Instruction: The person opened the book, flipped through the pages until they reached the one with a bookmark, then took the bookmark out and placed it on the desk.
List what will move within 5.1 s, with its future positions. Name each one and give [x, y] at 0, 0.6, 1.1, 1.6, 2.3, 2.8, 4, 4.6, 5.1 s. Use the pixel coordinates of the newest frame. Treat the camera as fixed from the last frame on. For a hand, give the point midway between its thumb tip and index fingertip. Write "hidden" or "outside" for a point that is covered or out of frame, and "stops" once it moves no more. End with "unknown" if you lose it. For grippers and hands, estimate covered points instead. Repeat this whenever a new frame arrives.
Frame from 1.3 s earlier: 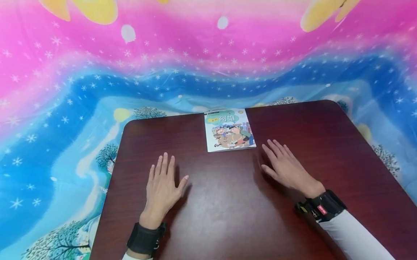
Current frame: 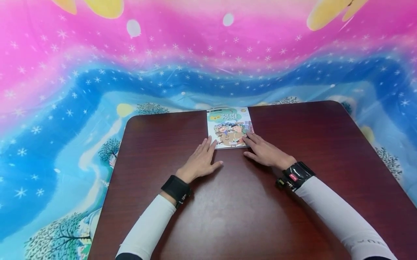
illustrated children's book: [230, 128] [230, 129] [229, 134] [226, 143] stops
right hand: [246, 146] [245, 147] [244, 154] [243, 166] [248, 163] [249, 160] [246, 148] [250, 145] [246, 153]

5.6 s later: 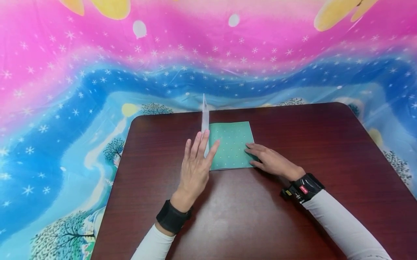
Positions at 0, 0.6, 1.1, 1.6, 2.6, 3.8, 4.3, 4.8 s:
illustrated children's book: [225, 144] [214, 144] [208, 147] stops
left hand: [213, 150] [200, 161] [201, 172] [203, 172] [213, 166] [221, 161] [216, 161] [213, 159]
right hand: [250, 157] [250, 157] [250, 157] [250, 157] [251, 155] [250, 146] [255, 138] [251, 148]

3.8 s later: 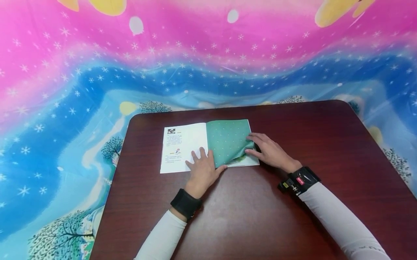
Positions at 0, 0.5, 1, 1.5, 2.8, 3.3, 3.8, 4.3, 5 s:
left hand: [220, 160] [215, 160] [212, 158] [201, 149] [208, 157] [213, 159] [215, 159] [217, 161] [219, 159]
right hand: [249, 145] [254, 136] [250, 147] [250, 152] [249, 154] [249, 153] [248, 151] [247, 150] [247, 146]

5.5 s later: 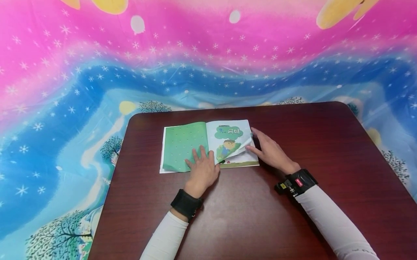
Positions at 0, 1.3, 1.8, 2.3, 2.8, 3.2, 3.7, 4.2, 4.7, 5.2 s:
left hand: [216, 160] [197, 144] [193, 142] [206, 154] [210, 156] [214, 156] [221, 158] [223, 158] [221, 156] [218, 155]
right hand: [252, 138] [253, 141] [251, 143] [249, 149] [249, 154] [250, 154] [248, 153] [248, 149] [250, 145] [252, 142]

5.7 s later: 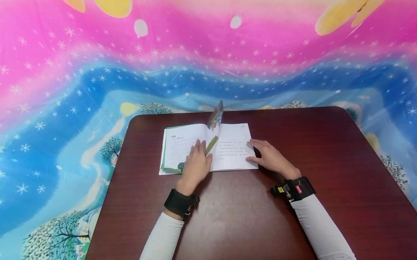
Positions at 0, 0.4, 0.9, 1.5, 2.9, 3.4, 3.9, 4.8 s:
left hand: [209, 147] [196, 141] [192, 142] [196, 153] unknown
right hand: [250, 151] [250, 152] [250, 155] [249, 155] [247, 152] [247, 150] [248, 144] [249, 142]

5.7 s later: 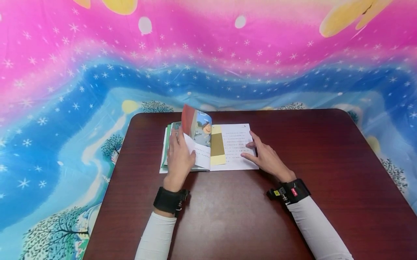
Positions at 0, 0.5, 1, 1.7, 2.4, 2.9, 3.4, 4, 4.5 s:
yellow and brown bookmark: [218, 145] [218, 145] [218, 145] [218, 145] [216, 144] [216, 144] [216, 144] [237, 138] [261, 143]
left hand: [189, 140] [192, 144] [195, 151] unknown
right hand: [249, 144] [248, 145] [245, 144] [230, 137] [224, 137] [222, 140] [223, 142] [244, 136] [269, 139]

